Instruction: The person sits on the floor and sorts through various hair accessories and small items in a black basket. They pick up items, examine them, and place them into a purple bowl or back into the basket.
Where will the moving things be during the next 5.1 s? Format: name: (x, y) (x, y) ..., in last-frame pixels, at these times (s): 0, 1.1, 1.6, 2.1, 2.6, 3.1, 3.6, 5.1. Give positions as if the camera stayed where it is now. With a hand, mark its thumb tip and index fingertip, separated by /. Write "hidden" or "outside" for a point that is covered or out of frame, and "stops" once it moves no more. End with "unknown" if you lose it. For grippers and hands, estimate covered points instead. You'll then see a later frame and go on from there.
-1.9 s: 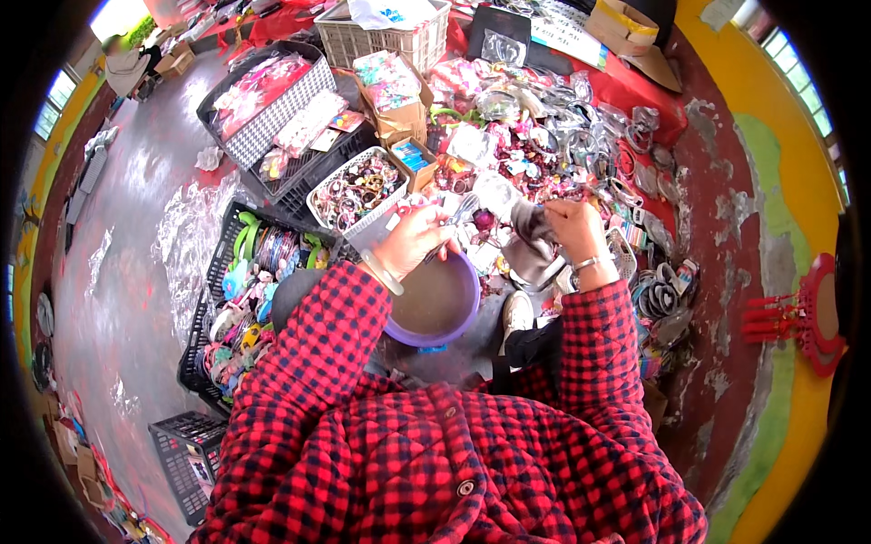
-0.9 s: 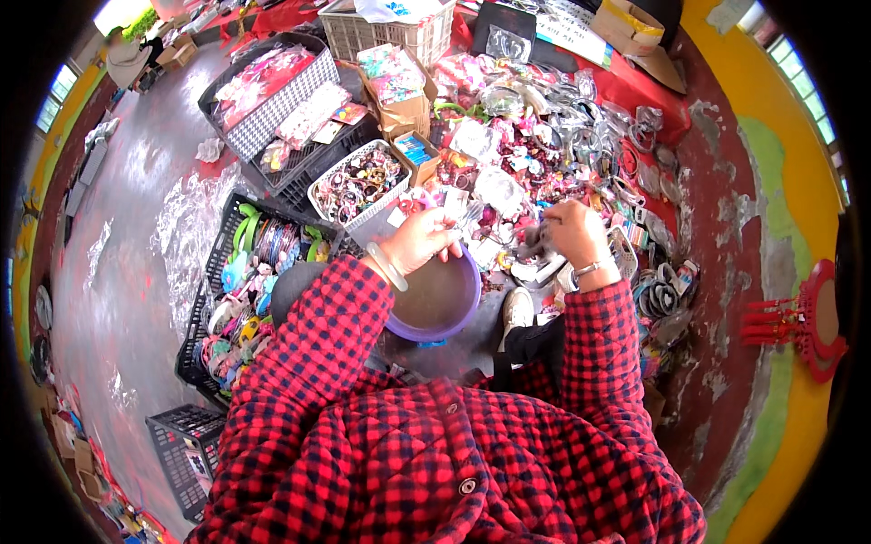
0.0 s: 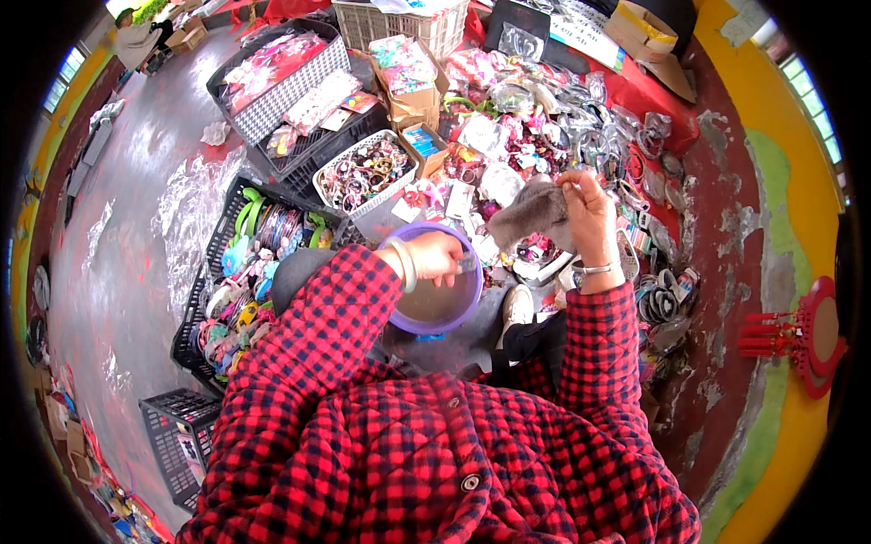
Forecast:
grey-brown cloth: (532, 216) (462, 218) (458, 241) (459, 248) (480, 257) (498, 270) (460, 252) (481, 210)
bunch of thin dark headbands: (464, 262) hidden hidden hidden (461, 242) (466, 244) hidden (463, 164)
left hand: (458, 266)/(461, 264) (468, 210)/(485, 196) (475, 249)/(482, 227) (469, 249)/(482, 238) (449, 252)/(456, 254) (440, 240)/(441, 243) (459, 250)/(467, 251) (457, 220)/(462, 205)
right hand: (563, 190)/(557, 186) (480, 258)/(481, 252) (458, 263)/(470, 214) (464, 255)/(481, 250) (491, 267)/(486, 262) (509, 261)/(490, 250) (459, 243)/(474, 248) (505, 192)/(486, 177)

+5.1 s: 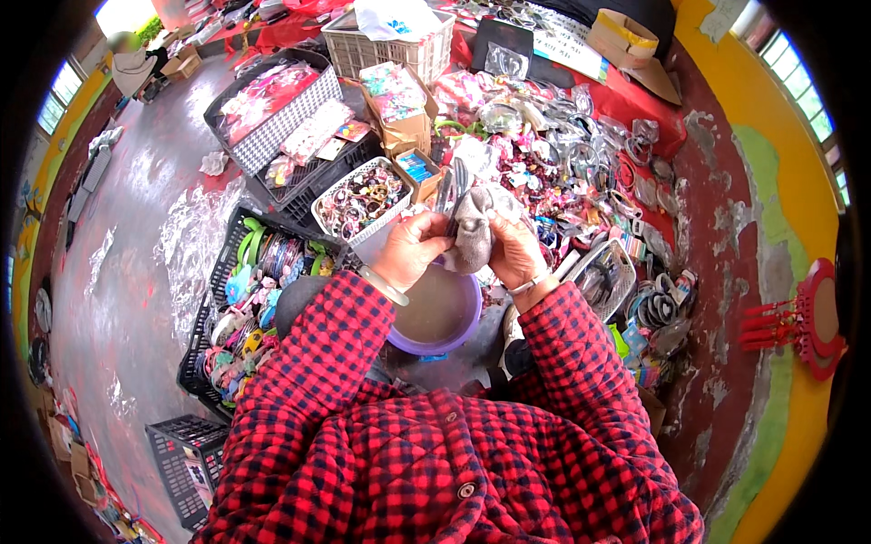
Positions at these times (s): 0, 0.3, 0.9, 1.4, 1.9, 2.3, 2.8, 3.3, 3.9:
grey-brown cloth: (472, 231) (474, 236) (439, 249) (439, 273) (441, 247) (435, 256) (442, 257) (435, 269) (430, 263)
bunch of thin dark headbands: (453, 188) (445, 186) (422, 213) (420, 220) (441, 198) (436, 207) (441, 209) (429, 219) (441, 214)
left hand: (450, 242)/(455, 228) (461, 251)/(469, 243) (414, 202)/(430, 210) (403, 198)/(416, 210) (425, 214)/(449, 217) (410, 204)/(429, 214) (409, 201)/(433, 211) (403, 199)/(416, 213) (403, 199)/(424, 205)
right hand: (493, 213)/(475, 199) (480, 219)/(469, 207) (439, 250)/(442, 237) (439, 280)/(441, 269) (443, 262)/(452, 243) (437, 273)/(443, 255) (444, 277)/(450, 262) (439, 284)/(445, 269) (435, 280)/(446, 266)

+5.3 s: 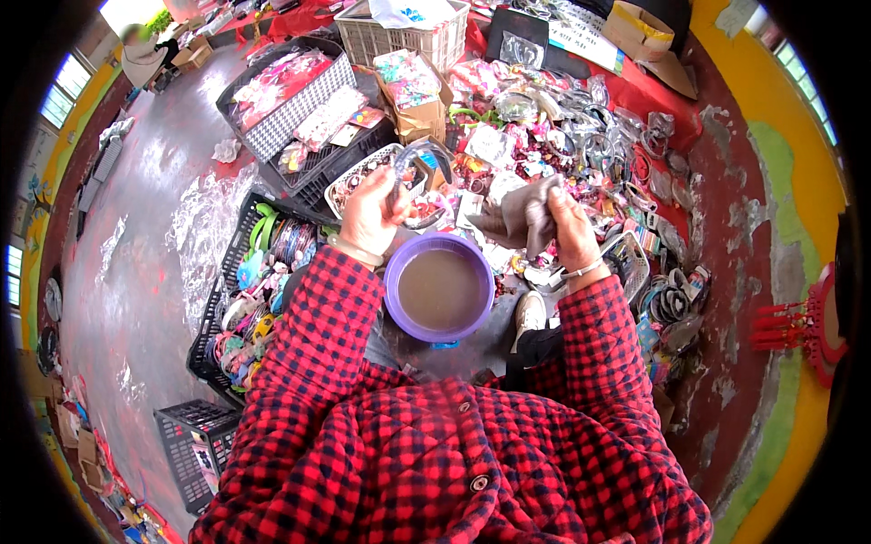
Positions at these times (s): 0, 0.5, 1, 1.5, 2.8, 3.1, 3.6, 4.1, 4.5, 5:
grey-brown cloth: (524, 214) (485, 207) (482, 219) (515, 217) (517, 228) (518, 223) (545, 200) (490, 217) (477, 227) (450, 236)
bunch of thin dark headbands: (419, 166) (462, 183) (491, 177) (502, 233) (504, 246) (504, 245) (430, 191) (452, 192) (476, 179) (451, 193)
left hand: (388, 169)/(407, 176) (463, 217)/(469, 211) (477, 240)/(490, 232) (479, 270)/(484, 264) (489, 288)/(483, 280) (489, 288)/(489, 282) (429, 191)/(442, 191) (468, 229)/(474, 222) (469, 230)/(471, 226) (429, 192)/(450, 201)
right hand: (554, 193)/(538, 194) (505, 207)/(489, 196) (500, 201)/(488, 195) (541, 184)/(529, 182) (533, 190)/(525, 197) (541, 183)/(533, 188) (588, 172)/(559, 170) (527, 184)/(492, 176) (488, 205)/(477, 203) (445, 244)/(446, 242)

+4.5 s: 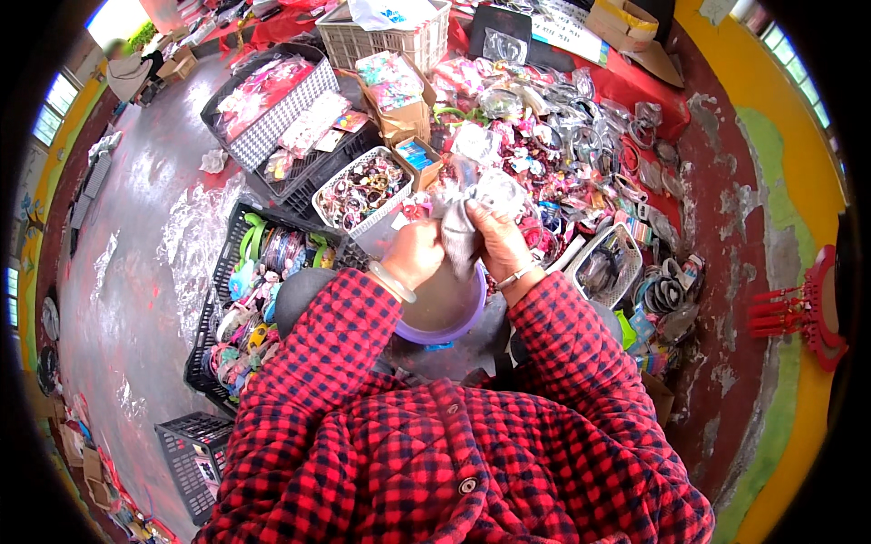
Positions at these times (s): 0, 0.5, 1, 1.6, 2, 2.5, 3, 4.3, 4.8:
grey-brown cloth: (460, 228) (433, 238) (429, 254) (423, 237) (432, 267) (447, 257) (463, 252) (474, 285) (471, 285)
bunch of thin dark headbands: (456, 180) (432, 195) (400, 208) (432, 196) (408, 211) (410, 208) (203, 323) (288, 361) (292, 363)
left hand: (452, 232)/(453, 227) (409, 196)/(431, 204) (382, 187)/(398, 201) (408, 194)/(426, 202) (380, 179)/(399, 199) (365, 176)/(386, 183) (208, 333)/(205, 321) (281, 361)/(279, 355) (284, 360)/(286, 352)
right hand: (470, 205)/(458, 204) (428, 248)/(429, 245) (427, 270)/(426, 257) (421, 263)/(431, 244) (441, 273)/(443, 263) (458, 260)/(464, 250) (462, 271)/(474, 256) (478, 296)/(487, 284) (475, 298)/(485, 286)

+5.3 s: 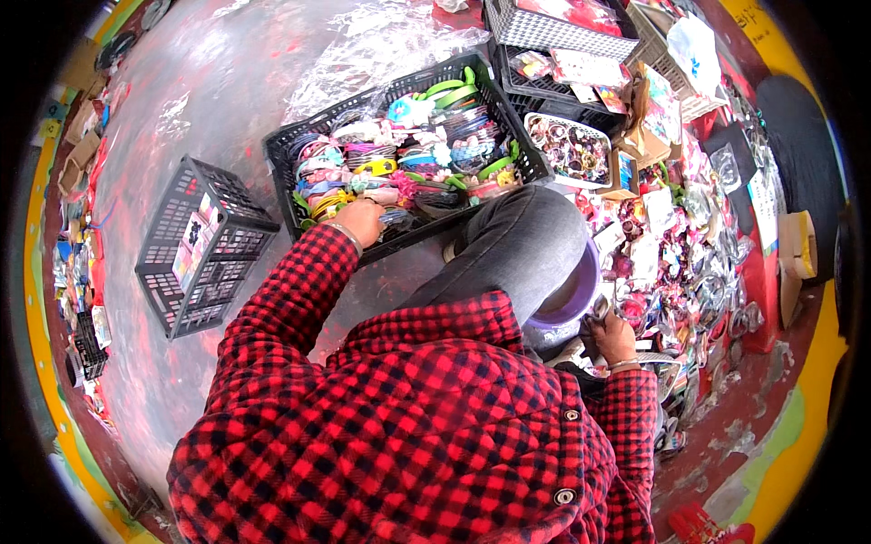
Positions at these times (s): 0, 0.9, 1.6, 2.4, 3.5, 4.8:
bunch of thin dark headbands: (392, 218) (396, 218) (403, 223) (400, 222) (436, 201) (447, 193)
left hand: (380, 225)/(382, 217) (393, 218)/(396, 210) (394, 237)/(390, 232) (388, 231)/(383, 227) (435, 221)/(442, 220) (438, 197)/(426, 185)

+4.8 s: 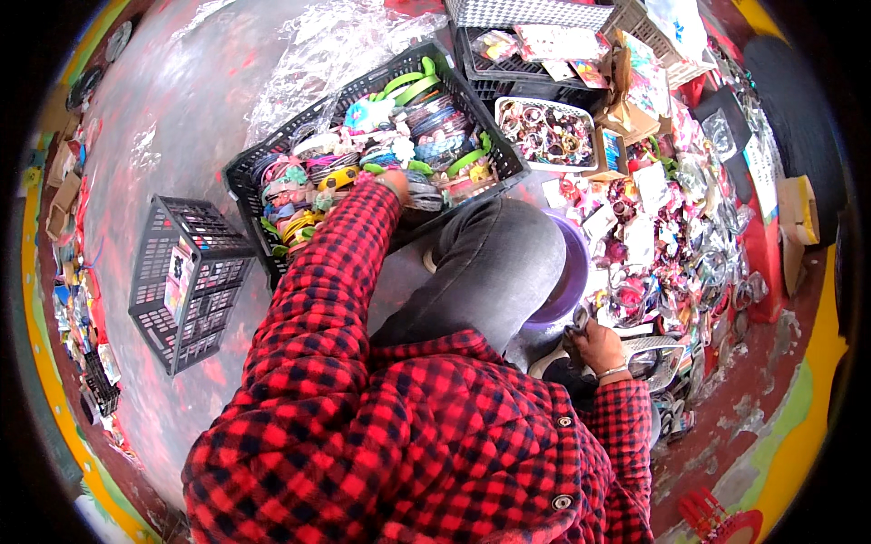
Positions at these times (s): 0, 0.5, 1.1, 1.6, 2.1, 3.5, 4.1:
left hand: (411, 202)/(398, 190) (415, 219)/(410, 212) (425, 213)/(420, 208) (421, 215)/(418, 211) (423, 219)/(415, 217) (409, 211)/(421, 195) (415, 221)/(418, 217)

